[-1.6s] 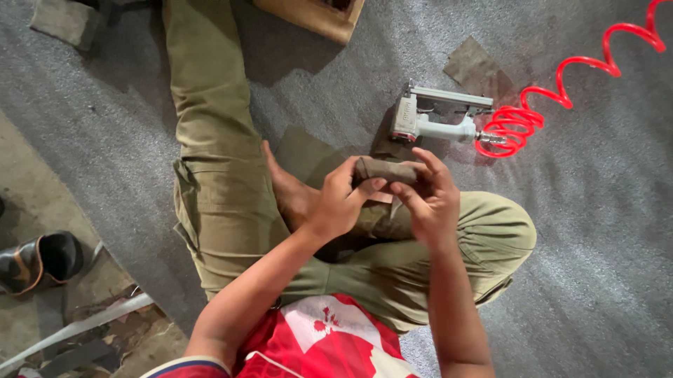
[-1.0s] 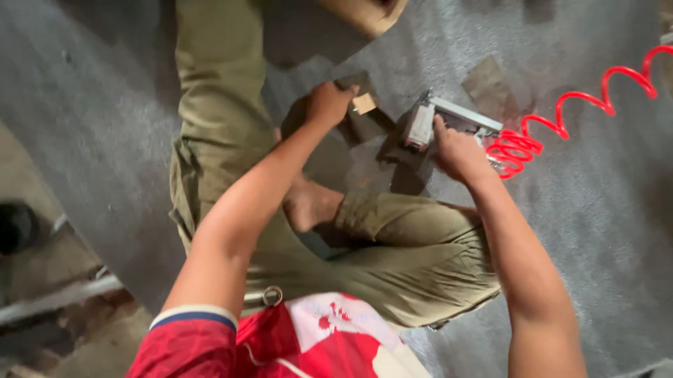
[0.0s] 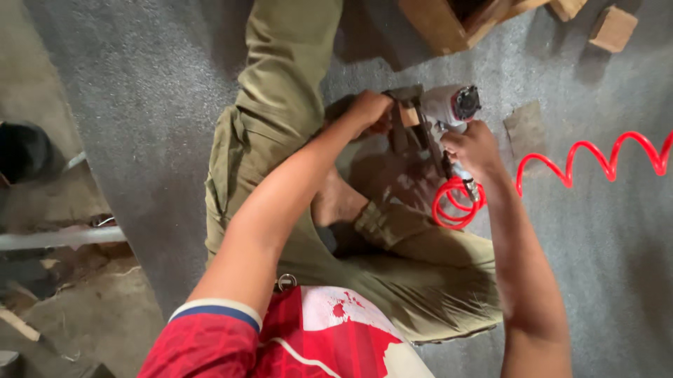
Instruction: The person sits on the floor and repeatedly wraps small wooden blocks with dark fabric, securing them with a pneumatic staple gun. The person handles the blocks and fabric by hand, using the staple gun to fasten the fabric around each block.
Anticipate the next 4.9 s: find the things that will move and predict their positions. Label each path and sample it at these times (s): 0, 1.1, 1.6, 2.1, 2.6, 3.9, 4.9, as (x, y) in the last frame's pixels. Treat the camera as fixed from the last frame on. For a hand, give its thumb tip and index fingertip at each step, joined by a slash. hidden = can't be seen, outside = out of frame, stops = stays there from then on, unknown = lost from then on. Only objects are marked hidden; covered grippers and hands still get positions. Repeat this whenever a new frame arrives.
pneumatic staple gun: (446, 120) (508, 177) (508, 177) (508, 177) (508, 177) (508, 177) (459, 147)
fabric-wrapped wooden block: (406, 110) (442, 103) (488, 140) (467, 166) (489, 174) (497, 173) (379, 103)
red coiled air hose: (568, 168) outside outside outside outside outside (656, 165)
left hand: (394, 100)/(392, 115) (446, 135)/(429, 94) (462, 143)/(471, 118) (438, 175)/(458, 164) (458, 171)/(473, 156) (498, 164)/(494, 157) (383, 89)/(368, 100)
right hand: (446, 139)/(453, 150) (447, 147)/(456, 126) (487, 171)/(514, 140) (471, 197)/(478, 174) (501, 193)/(530, 158) (500, 200)/(506, 197) (451, 164)/(472, 132)

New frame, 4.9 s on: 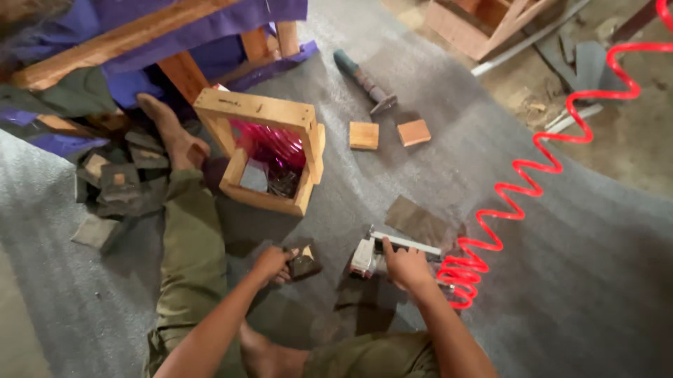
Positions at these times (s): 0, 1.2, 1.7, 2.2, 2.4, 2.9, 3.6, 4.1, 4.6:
pneumatic staple gun: (385, 255) (337, 244) (337, 247) (357, 242) (394, 250) stops
red coiled air hose: (531, 173) (445, 211) (452, 206) (507, 178) (533, 168) (539, 165) (495, 201) (509, 206) (541, 156)
left hand: (298, 250)/(293, 263) (312, 247)/(308, 258) (309, 252)/(310, 261) (304, 247)/(282, 229) (318, 281)/(301, 236) (313, 279)/(298, 244) (302, 273)/(292, 239) (229, 237)/(221, 211) outside
right hand: (392, 272)/(388, 237) (342, 252)/(340, 251) (340, 256)/(351, 260) (361, 251)/(366, 238) (390, 266)/(392, 250) (378, 265)/(381, 247) stops

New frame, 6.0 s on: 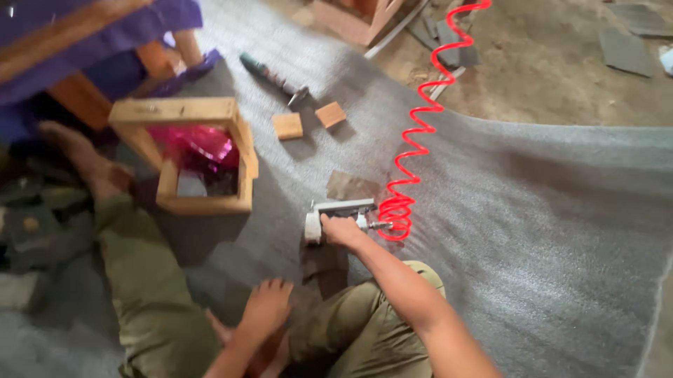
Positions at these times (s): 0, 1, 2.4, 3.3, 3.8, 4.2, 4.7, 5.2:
pneumatic staple gun: (334, 220) (337, 220) (394, 205) stops
reddish wooden block: (330, 116) (330, 116) (332, 147) (325, 232) (258, 263) (260, 263) (272, 269) (273, 269)
dark olive fabric square: hidden (243, 306) (273, 272) (275, 265) (269, 251) stops
red coiled air hose: (421, 121) (419, 133) hidden (390, 186) stops
left hand: (289, 303)/(291, 285) (270, 293)/(269, 286) (265, 266)/(263, 262) (262, 260)/(256, 264) (256, 269)/(254, 267) (256, 271)/(253, 268) (262, 273)/(257, 277) (264, 278)/(256, 277)
right hand: (327, 234)/(325, 222) (327, 235)/(328, 219) (338, 165)/(345, 148) (326, 227)/(329, 221) (259, 276)/(267, 243) (259, 275)/(271, 245) (289, 263)/(299, 254) (292, 265)/(297, 263)

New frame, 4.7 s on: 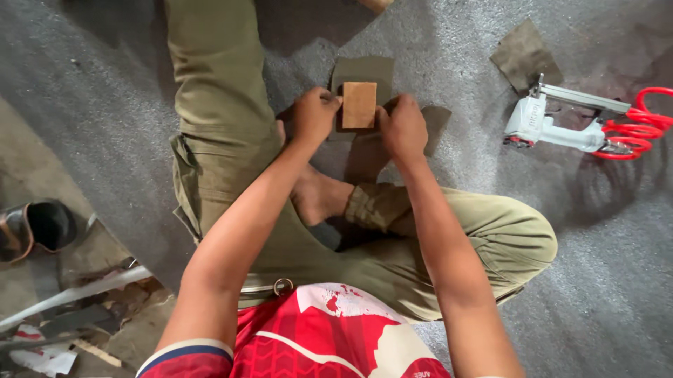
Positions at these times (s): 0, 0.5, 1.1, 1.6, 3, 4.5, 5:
pneumatic staple gun: (553, 121) (553, 121) (553, 121) (553, 121) (526, 112) (429, 104) (437, 113)
reddish wooden block: (359, 105) (360, 105) (360, 106) (359, 103) (366, 89) (355, 93) (357, 96)
dark olive fabric square: (362, 84) (363, 81) (362, 80) (360, 79) (377, 75) (379, 70) (381, 70)
red coiled air hose: (641, 126) (641, 126) (641, 126) (641, 126) (617, 139) (512, 120) (511, 99)
left hand: (341, 98)/(333, 97) (340, 105)/(332, 98) (340, 100)/(336, 101) (346, 104)/(338, 98) (369, 110)/(354, 74) (365, 114)/(353, 81) (358, 106)/(357, 88)
right hand: (379, 107)/(395, 103) (379, 111)/(385, 110) (375, 107)/(382, 105) (367, 118)/(375, 105) (516, 132)/(522, 118) (433, 126)/(437, 117) (445, 137)/(443, 126)

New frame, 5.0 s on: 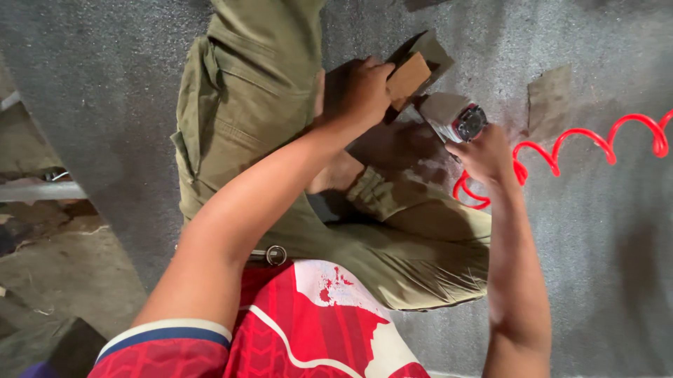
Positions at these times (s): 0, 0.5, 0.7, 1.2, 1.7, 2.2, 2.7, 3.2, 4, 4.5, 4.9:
pneumatic staple gun: (454, 122) (470, 130) (468, 131) (456, 130) (452, 128) (453, 132) (443, 135) (464, 132) (461, 164) stops
reddish wooden block: (407, 79) (408, 77) (406, 75) (405, 80) (408, 81) (405, 81) (404, 81) (400, 84) (396, 77) (387, 73) (391, 69)
dark olive fabric square: (424, 58) (425, 57) (422, 55) (426, 64) (428, 64) (421, 59) (422, 60) (416, 61) (416, 60) stops
red coiled air hose: (568, 147) (573, 180) (570, 177) (561, 164) (553, 176) (557, 162) (552, 171) (570, 159) (570, 168) stops
left hand: (385, 85)/(391, 65) (412, 117)/(392, 61) (393, 89)/(389, 52) (392, 106)/(394, 62) (392, 101)/(393, 65) (386, 95)/(385, 67) (391, 95)/(385, 68) (389, 72)/(383, 62) (387, 57)/(385, 52) (378, 53)/(378, 49) (387, 62)/(386, 57)
right hand: (454, 148)/(456, 137) (461, 149)/(462, 133) (458, 153)/(468, 161) (449, 153)/(454, 144) (446, 148)/(449, 142) (446, 153)/(453, 142) (440, 155)/(449, 142) (456, 151)/(472, 151) (438, 131)/(458, 102) (389, 86)/(419, 57) (381, 90)/(414, 57)

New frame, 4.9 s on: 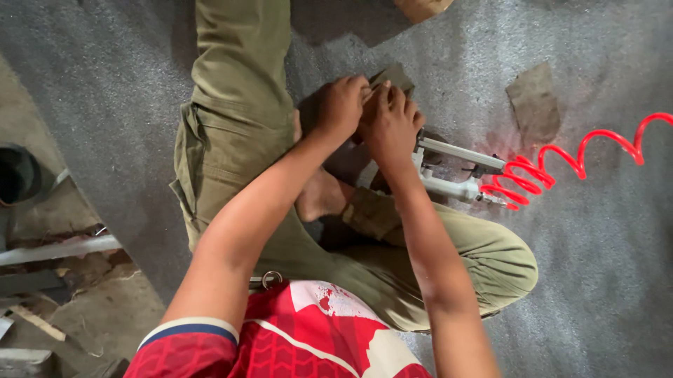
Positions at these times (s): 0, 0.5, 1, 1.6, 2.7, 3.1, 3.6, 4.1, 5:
pneumatic staple gun: (442, 170) (429, 174) (441, 156) (421, 105) (407, 111) (405, 113) (404, 116) (393, 121) (421, 111)
reddish wooden block: (370, 97) (382, 106) (389, 108) (389, 114) (387, 118) (386, 118) (385, 118) (377, 123) (384, 117)
dark olive fabric square: (390, 80) (397, 91) (402, 100) (392, 97) (386, 100) (387, 99) (387, 100) (380, 98) (380, 102)
red coiled air hose: (573, 160) (591, 148) (627, 140) (600, 138) (593, 151) (583, 124) (593, 153) (590, 134) (607, 150)
left hand: (366, 91)/(364, 87) (375, 121)/(373, 97) (377, 132)/(378, 106) (381, 154)/(382, 124) (386, 156)/(384, 126) (385, 155)/(384, 126) (387, 157)/(383, 128) (387, 166)/(379, 139) (382, 178)/(383, 176)
right hand: (364, 117)/(388, 82) (410, 164)/(421, 127) (463, 174)/(467, 162) (437, 121)/(440, 122) (427, 127)/(432, 132) (425, 127)/(434, 135) (423, 129)/(428, 132) (416, 133)/(428, 141) (434, 130)/(441, 132)

